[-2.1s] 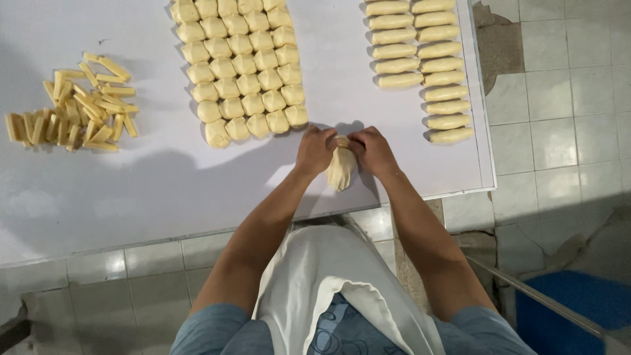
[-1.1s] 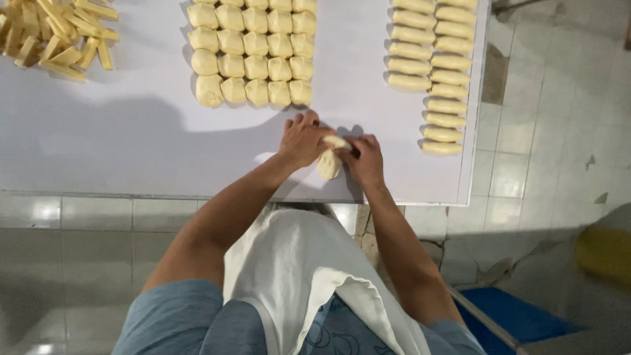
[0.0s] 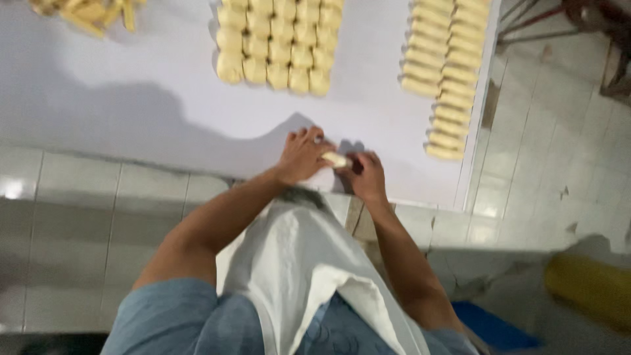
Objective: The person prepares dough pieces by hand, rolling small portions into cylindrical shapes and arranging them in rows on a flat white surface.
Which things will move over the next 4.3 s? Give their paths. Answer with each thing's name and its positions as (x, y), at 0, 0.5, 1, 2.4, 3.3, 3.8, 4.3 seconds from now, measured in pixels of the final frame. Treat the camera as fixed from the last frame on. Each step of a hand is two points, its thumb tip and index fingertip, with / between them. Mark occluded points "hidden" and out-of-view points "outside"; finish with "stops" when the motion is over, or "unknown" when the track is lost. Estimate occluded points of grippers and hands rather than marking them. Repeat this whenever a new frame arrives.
pale yellow dough piece: (334, 160) (331, 168) (338, 140) (347, 165) (415, 104) (411, 108) (440, 83)
left hand: (330, 168)/(332, 154) (327, 174)/(331, 162) (287, 183)/(283, 161) (323, 173)/(325, 150) (379, 113)/(374, 96) (370, 121)/(367, 102) (292, 146)/(288, 133)
right hand: (335, 171)/(345, 158) (338, 177)/(344, 165) (316, 146)/(348, 120) (350, 184)/(381, 164) (402, 118)/(407, 110) (403, 120)/(410, 108) outside

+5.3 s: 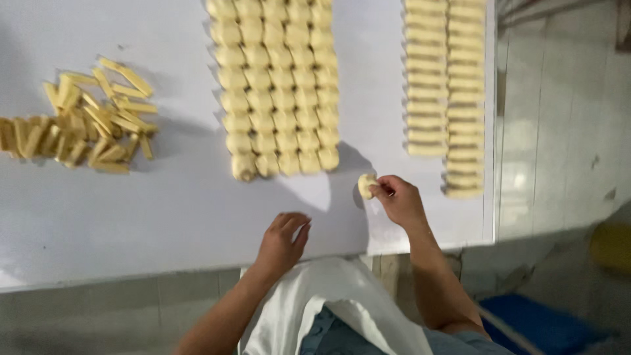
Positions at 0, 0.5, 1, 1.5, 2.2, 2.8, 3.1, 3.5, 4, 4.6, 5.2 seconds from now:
pale yellow dough piece: (367, 185) (358, 194) (365, 201) (368, 183) (373, 188) (368, 201) (365, 202) (359, 202) (359, 198) (353, 205) (349, 208)
yellow cheese stick: hidden hidden hidden hidden hidden (260, 182) (370, 194) (368, 182) hidden hidden hidden
left hand: (306, 227)/(307, 221) (357, 224)/(364, 199) (368, 224)/(367, 209) (356, 221)/(359, 205) (195, 156)/(196, 160) (254, 196)/(251, 192) (365, 196)/(366, 192) (362, 184)/(364, 175) (363, 189)/(360, 174) (352, 203)/(352, 185) (345, 216)/(343, 198)
right hand: (370, 187)/(376, 182) (343, 172)/(353, 146) (349, 162)/(351, 150) (363, 220)/(363, 203) (393, 211)/(392, 203) (383, 215)/(384, 204) (378, 195)/(378, 188) (377, 188)/(379, 179) (368, 194)/(378, 184) (359, 210)/(368, 197) (350, 221)/(358, 204)

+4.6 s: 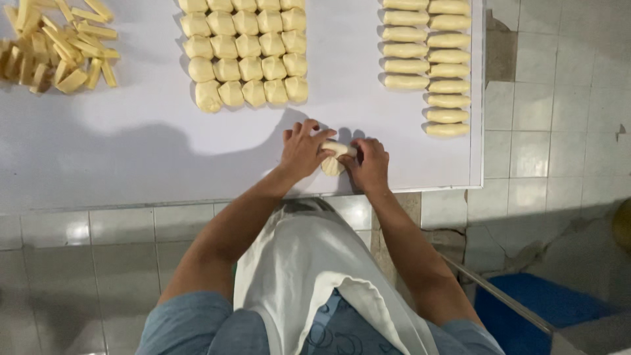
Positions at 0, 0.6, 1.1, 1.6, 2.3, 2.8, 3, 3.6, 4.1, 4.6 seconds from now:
pale yellow dough piece: (335, 157) (328, 160) (326, 166) (335, 155) (348, 140) (352, 169) (357, 168) (404, 113) (407, 106) (433, 95)
left hand: (333, 154)/(333, 135) (325, 167)/(324, 149) (323, 177)/(324, 158) (273, 199)/(256, 173) (280, 201)/(268, 176) (331, 180)/(332, 158) (333, 179)/(340, 157) (375, 123)/(374, 111) (372, 121)/(371, 108) (335, 155)/(333, 145)
right hand: (340, 162)/(351, 149) (330, 172)/(339, 156) (339, 172)/(343, 158) (316, 123)/(343, 92) (305, 118)/(330, 91) (352, 187)/(387, 166) (371, 181)/(387, 159) (401, 123)/(404, 112) (402, 122)/(401, 110) (366, 133)/(366, 123)

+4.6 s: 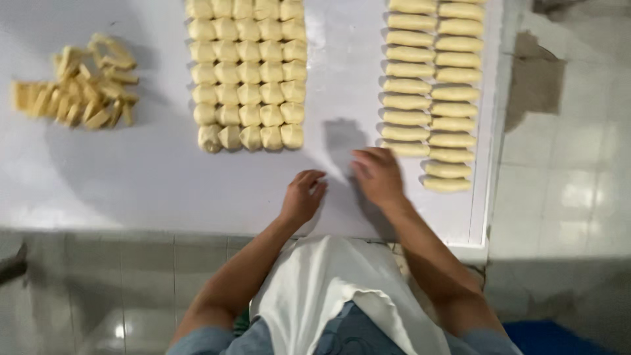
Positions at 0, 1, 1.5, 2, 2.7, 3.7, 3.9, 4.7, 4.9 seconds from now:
pale yellow dough piece: (292, 136) (347, 190) (341, 174) (340, 176) (345, 166) (338, 178) (344, 201) (341, 196) (337, 197)
yellow cheese stick: hidden hidden hidden hidden hidden (177, 145) (259, 182) (347, 171) (343, 172)
yellow cheese stick: hidden hidden hidden hidden hidden (160, 147) (242, 184) (206, 173) (206, 173)
left hand: (323, 184)/(323, 174) (323, 207)/(327, 199) (344, 212)/(346, 188) (340, 200)/(341, 194) (325, 218)/(326, 201) (171, 144)/(176, 146) (248, 183)/(254, 185) (329, 171)/(329, 160) (333, 177)/(335, 167)
right hand: (354, 165)/(355, 154) (361, 180)/(372, 168) (323, 138)/(335, 106) (330, 147)/(327, 132) (348, 211)/(346, 191) (330, 188)/(331, 175) (265, 200)/(271, 180) (354, 177)/(354, 169) (346, 178)/(350, 169)

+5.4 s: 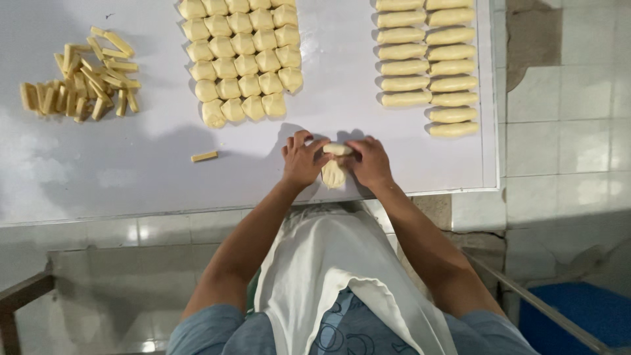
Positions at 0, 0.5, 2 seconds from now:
pale yellow dough piece: (335, 165) (332, 165) (339, 112)
left hand: (332, 158)/(325, 145) (334, 167)/(332, 150) (302, 195)/(283, 166)
right hand: (341, 161)/(349, 146) (349, 166)/(362, 152) (337, 88)/(366, 56)

